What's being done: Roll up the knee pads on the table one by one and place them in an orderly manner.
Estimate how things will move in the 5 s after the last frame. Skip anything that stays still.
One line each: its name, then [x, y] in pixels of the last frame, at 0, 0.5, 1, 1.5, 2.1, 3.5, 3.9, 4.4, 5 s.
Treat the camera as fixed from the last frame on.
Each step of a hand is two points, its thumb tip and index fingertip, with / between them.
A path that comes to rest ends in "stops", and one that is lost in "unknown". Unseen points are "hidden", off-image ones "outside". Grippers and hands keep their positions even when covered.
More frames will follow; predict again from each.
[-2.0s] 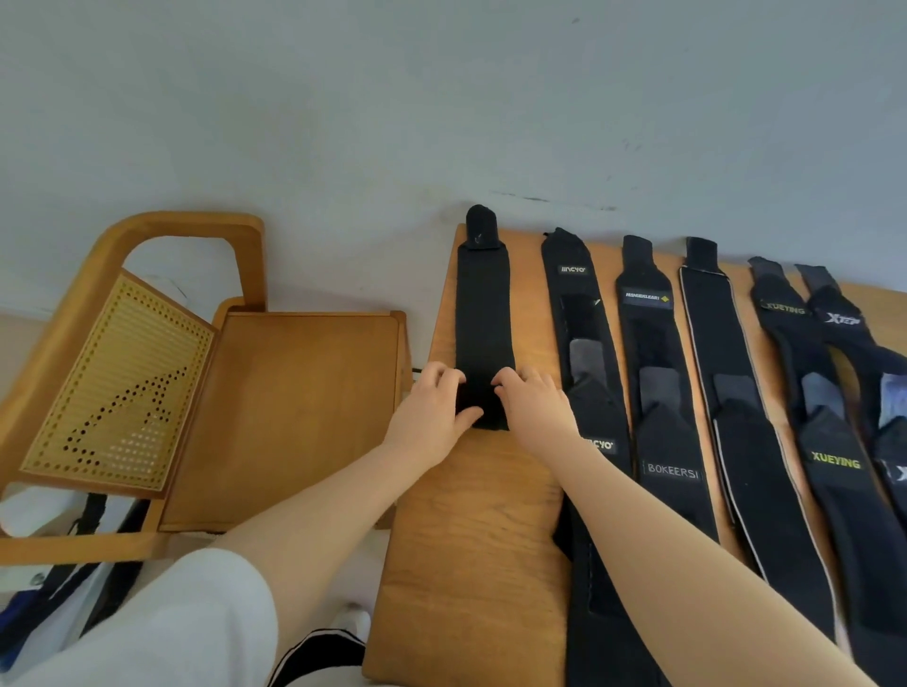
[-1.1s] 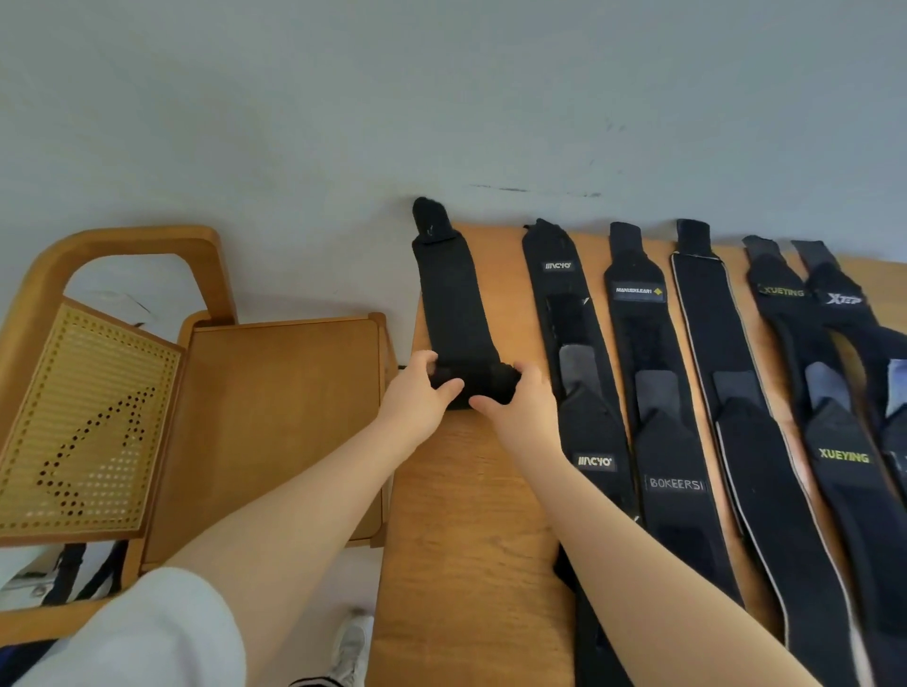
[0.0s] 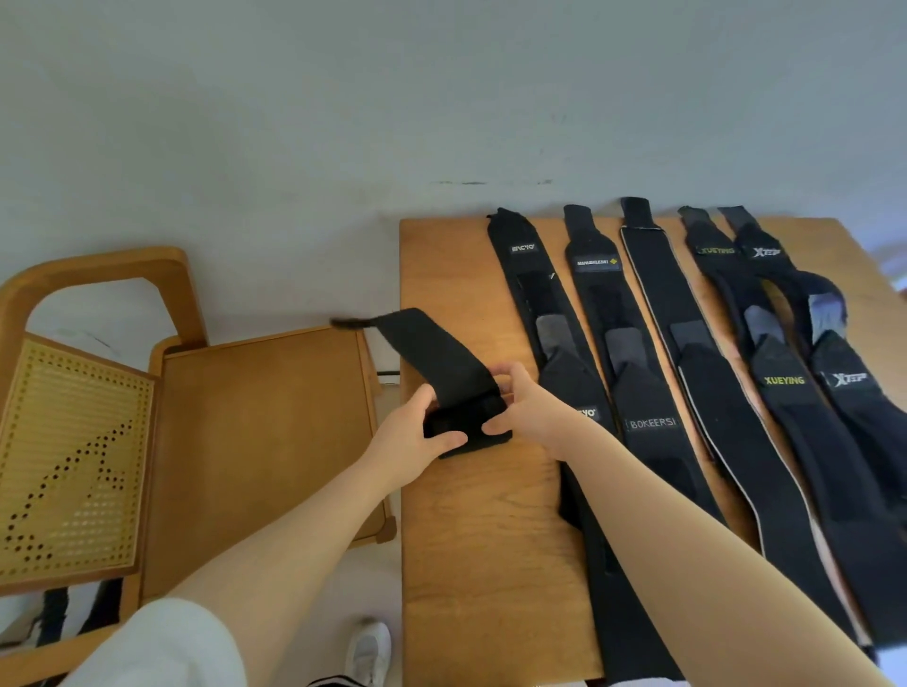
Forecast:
black XUEYING knee wrap: [451, 380] [464, 372] [515, 481] [499, 512] [497, 525] [487, 519] [483, 528] [506, 529] [533, 526]
left hand: [466, 431]/[457, 390] [467, 429]/[438, 375] [457, 437]/[477, 386] [436, 452]/[467, 402] [475, 447]/[480, 408] [480, 455]/[478, 416] [481, 459]/[480, 417] [480, 463]/[476, 419] [485, 480]/[489, 433]
right hand: [482, 432]/[483, 373] [466, 369]/[464, 350] [548, 461]/[490, 449] [482, 445]/[488, 440] [486, 447]/[485, 397] [493, 363]/[485, 368] [515, 424]/[524, 434] [510, 431]/[528, 442] [516, 474]/[529, 457]

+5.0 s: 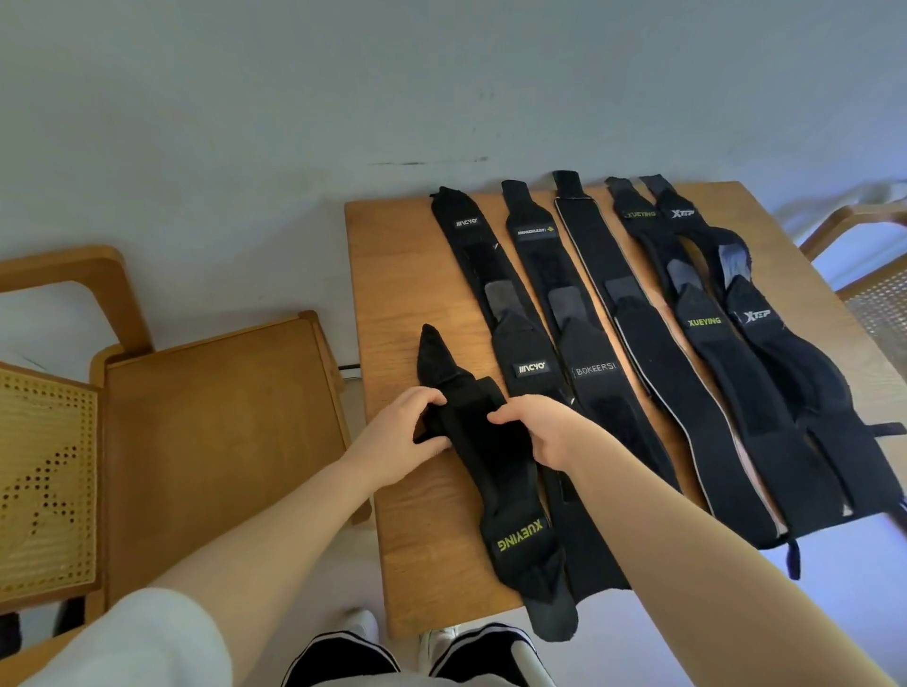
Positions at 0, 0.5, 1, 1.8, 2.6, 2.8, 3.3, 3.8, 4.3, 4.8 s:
black XUEYING knee wrap: [496, 470] [483, 460] [482, 458] [488, 471] [487, 480] [479, 453] [442, 380] [432, 367] [454, 395] [464, 431]
left hand: [448, 433]/[448, 391] [424, 395]/[427, 375] [423, 408]/[419, 361] [457, 388]/[458, 351] [474, 415]/[458, 350] [467, 385]/[448, 339] [425, 338]/[448, 349] [459, 356]/[445, 341] [439, 409]/[463, 389] [440, 441]/[451, 428]
right hand: [476, 424]/[489, 413] [469, 385]/[438, 368] [469, 382]/[442, 368] [470, 381]/[452, 367] [480, 405]/[469, 373] [473, 398]/[493, 360] [442, 372]/[440, 360] [424, 386]/[464, 363] [488, 402]/[467, 388] [468, 404]/[449, 399]

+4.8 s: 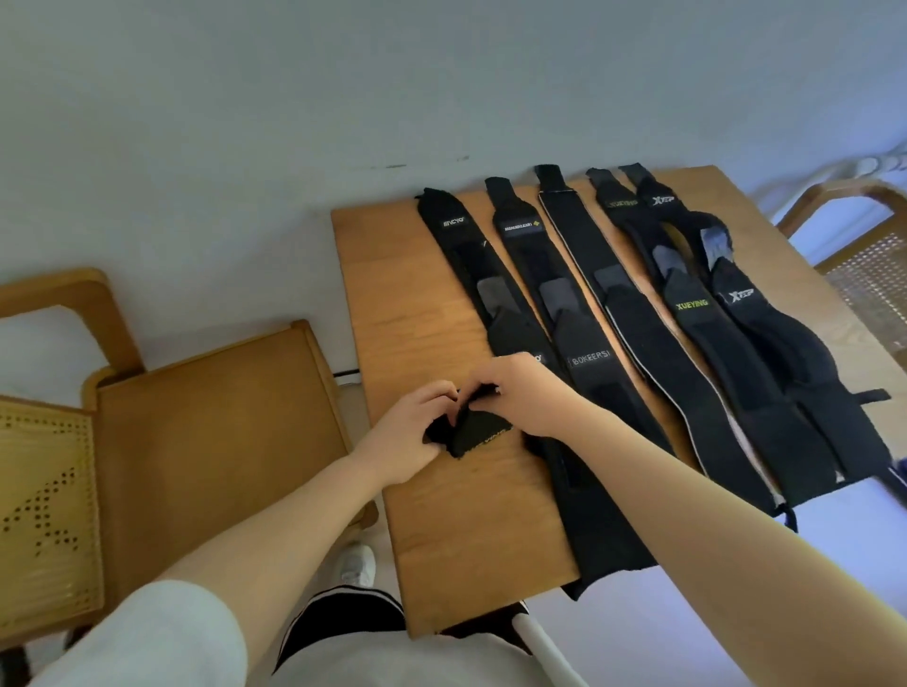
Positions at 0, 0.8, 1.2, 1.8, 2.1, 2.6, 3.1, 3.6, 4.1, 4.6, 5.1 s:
black XUEYING knee wrap: [469, 428] [471, 443] [471, 417] [404, 260] [390, 210] [401, 199] [394, 195] stops
black JINCYO knee wrap: [522, 348] [522, 348] [522, 348] [522, 348] [522, 348] [522, 348] [522, 348] [511, 380] [505, 382] [495, 398] [491, 385]
left hand: [445, 439]/[455, 426] [454, 461]/[471, 413] [446, 431]/[452, 388] [400, 276]/[389, 225] [387, 221]/[378, 195] [398, 224]/[366, 176] [469, 331]/[481, 321] [518, 354]/[509, 363] [503, 355]/[486, 342] [494, 356]/[474, 347] [490, 366]/[475, 347]
right hand: [471, 401]/[452, 398] [458, 395]/[460, 402] [463, 399]/[457, 386] [415, 264]/[429, 255] [433, 221]/[433, 222] [435, 258]/[435, 250] [521, 337]/[523, 325] [528, 369]/[521, 347] [530, 357]/[534, 336] [503, 355]/[483, 305] [503, 330]/[470, 301]

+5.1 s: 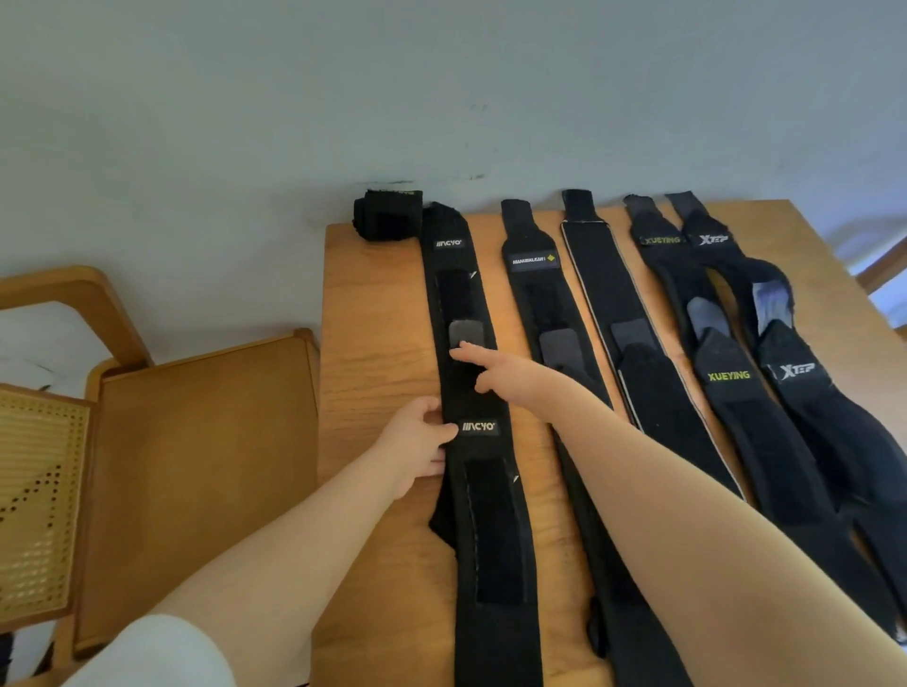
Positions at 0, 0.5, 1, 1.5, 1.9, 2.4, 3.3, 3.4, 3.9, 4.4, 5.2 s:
black JINCYO knee wrap: [479, 432] [490, 422] [501, 426] [503, 426] [508, 452] [515, 464] [515, 487] [516, 494] [518, 490] [512, 479] [508, 454]
left hand: [461, 428]/[451, 400] [499, 383]/[508, 357] [513, 406]/[505, 335] [509, 412]/[499, 327] [512, 437]/[505, 413] [539, 503]/[521, 466] outside outside outside outside outside
right hand: [483, 385]/[453, 346] [503, 372]/[487, 371] [517, 385]/[527, 361] [537, 404]/[557, 391] [554, 512]/[549, 497] [543, 613]/[564, 588] outside outside outside outside outside

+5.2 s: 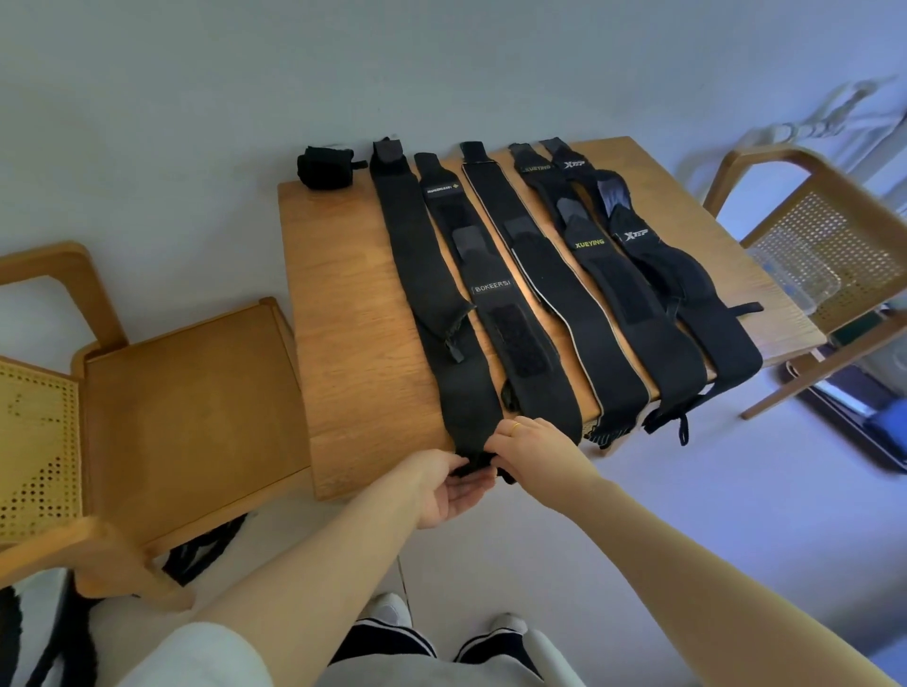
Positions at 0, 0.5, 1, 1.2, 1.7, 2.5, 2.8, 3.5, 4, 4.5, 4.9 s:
black JINCYO knee wrap: [439, 314] [435, 308] [438, 305] [438, 303] [440, 303] [446, 298] [446, 296] [443, 290] [436, 283] [428, 276] [428, 289]
left hand: [472, 462]/[490, 471] [461, 459]/[479, 454] [468, 446]/[477, 446] [472, 443]/[482, 441] [475, 442]/[475, 439] [481, 427]/[480, 414] [478, 412]/[476, 404] [479, 397]/[471, 384] [464, 384]/[459, 376] [462, 371]/[453, 372] [475, 381]/[467, 381]
right hand: [488, 450]/[474, 438] [484, 436]/[478, 437] [477, 436]/[464, 419] [484, 453]/[475, 442] [479, 427]/[478, 422] [484, 425]/[481, 414] [483, 426]/[477, 413] [488, 399]/[479, 386] [474, 385]/[459, 375] [474, 384]/[462, 367] [478, 374]/[472, 369]

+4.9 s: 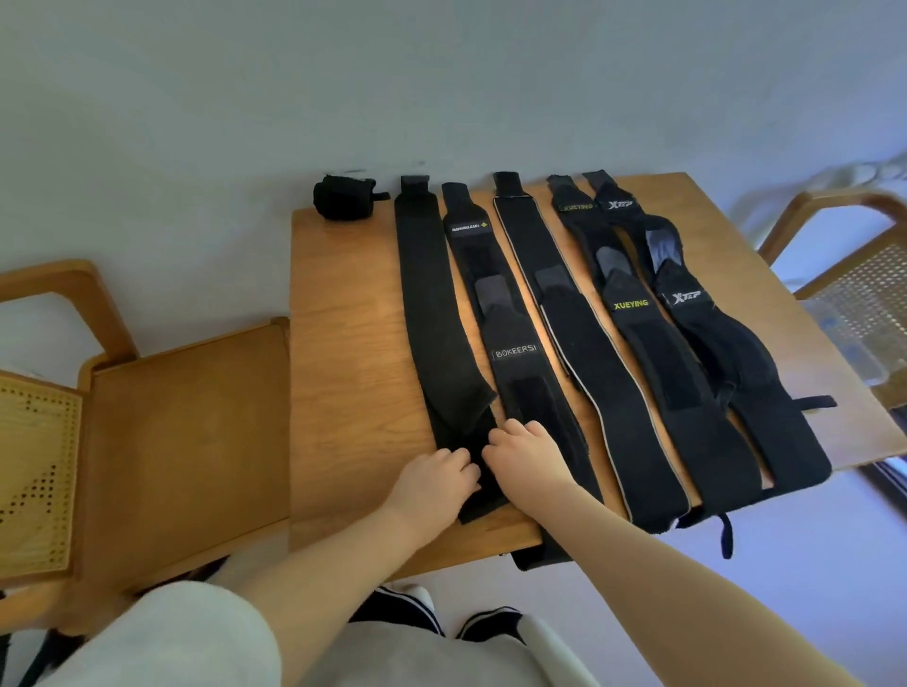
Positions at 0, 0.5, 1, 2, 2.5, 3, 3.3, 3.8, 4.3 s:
black JINCYO knee wrap: [441, 354] [442, 358] [438, 351] [439, 323] [441, 320] [440, 308] [431, 307] stops
left hand: [484, 473]/[476, 465] [495, 471]/[485, 465] [486, 481]/[484, 465] [478, 415]/[482, 405] [467, 419]/[483, 407] [469, 418]/[466, 397] [467, 419]/[459, 389] [451, 397]/[447, 380] [456, 404]/[446, 374]
right hand: [490, 459]/[484, 449] [489, 466]/[485, 454] [487, 485]/[472, 462] [491, 447]/[466, 425] [475, 444]/[460, 422] [465, 404]/[462, 392] [457, 389]/[463, 395] [459, 409]/[459, 394] [467, 421]/[457, 387]

